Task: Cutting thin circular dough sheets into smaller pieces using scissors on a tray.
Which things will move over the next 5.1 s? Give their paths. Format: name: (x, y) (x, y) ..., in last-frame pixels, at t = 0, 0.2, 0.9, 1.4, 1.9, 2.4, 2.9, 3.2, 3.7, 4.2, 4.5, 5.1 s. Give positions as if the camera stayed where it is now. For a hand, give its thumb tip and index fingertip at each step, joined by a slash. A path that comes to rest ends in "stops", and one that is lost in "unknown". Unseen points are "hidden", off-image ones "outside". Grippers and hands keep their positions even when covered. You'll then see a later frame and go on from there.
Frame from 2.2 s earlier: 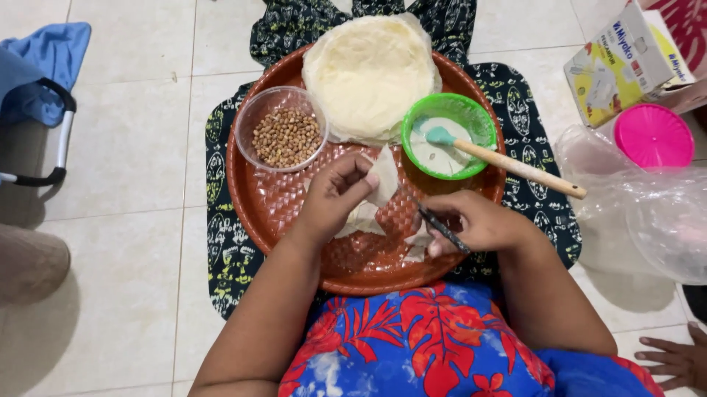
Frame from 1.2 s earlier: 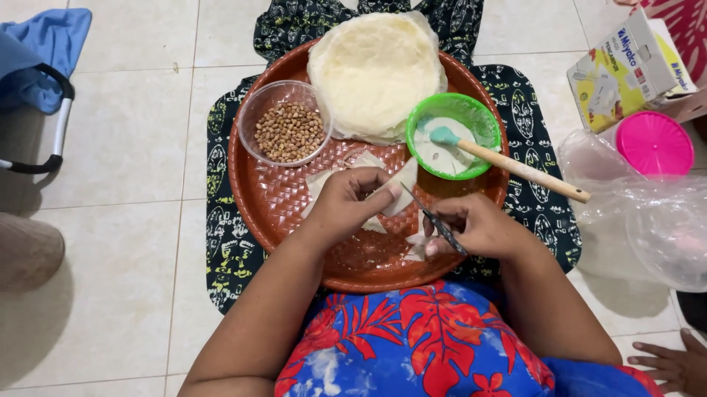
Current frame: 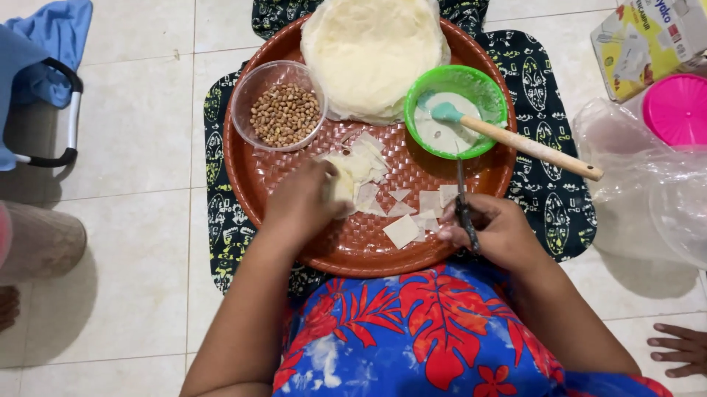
black-handled scissors: (463, 206) (443, 199) (442, 177) (448, 188) (454, 197) (418, 227) (424, 217) (426, 214) (441, 229) (455, 236) (469, 241) (442, 204)
thin pale dough sheet strip: (342, 182) (343, 182) (385, 191) (395, 196) (386, 173) (385, 166) (395, 176) (397, 179) (420, 198) (427, 217) (422, 218) (374, 153)
left hand: (338, 204)/(331, 177) (339, 200)/(336, 182) (357, 186)/(365, 176) (355, 176)/(379, 183) (368, 182)/(364, 167) (364, 178)/(361, 169) (380, 184)/(377, 175) (383, 183)/(379, 176) (405, 200)/(400, 194) (428, 215)/(423, 208) (424, 217)/(420, 210) (350, 149)/(360, 141)
right hand: (442, 236)/(445, 218) (418, 231)/(421, 211) (410, 211)/(413, 165) (417, 196)/(428, 173) (421, 216)/(432, 164) (405, 259)/(416, 235) (409, 253)/(421, 233) (414, 252)/(421, 233) (427, 265)/(438, 248) (439, 273)/(447, 259) (450, 265)/(456, 244) (461, 234)/(444, 184)

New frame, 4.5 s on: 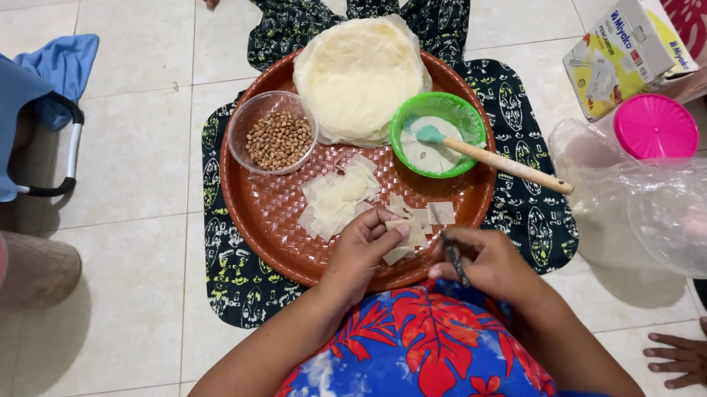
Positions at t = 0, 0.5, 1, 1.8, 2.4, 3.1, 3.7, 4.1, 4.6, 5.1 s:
black-handled scissors: (451, 251) (424, 216) (416, 209) (396, 211) (395, 209) stops
thin pale dough sheet strip: (404, 230) (356, 170) (355, 164) (359, 173) (362, 175) (362, 176) (363, 176) (350, 170) stops
left hand: (405, 229)/(402, 222) (333, 167)/(343, 159) (342, 172)/(341, 159) (345, 175)/(344, 165) (349, 178)/(347, 166) (349, 178)/(348, 168) (349, 179)/(347, 168) (331, 170)/(333, 160) (338, 173)/(334, 162) (343, 176)/(336, 163)
right hand: (433, 275)/(438, 254) (444, 245)/(426, 198) (435, 239)/(419, 194) (418, 234)/(399, 195) (417, 232)/(397, 194) (411, 234)/(399, 194) (410, 236)/(399, 195) (404, 236)/(401, 192) stops

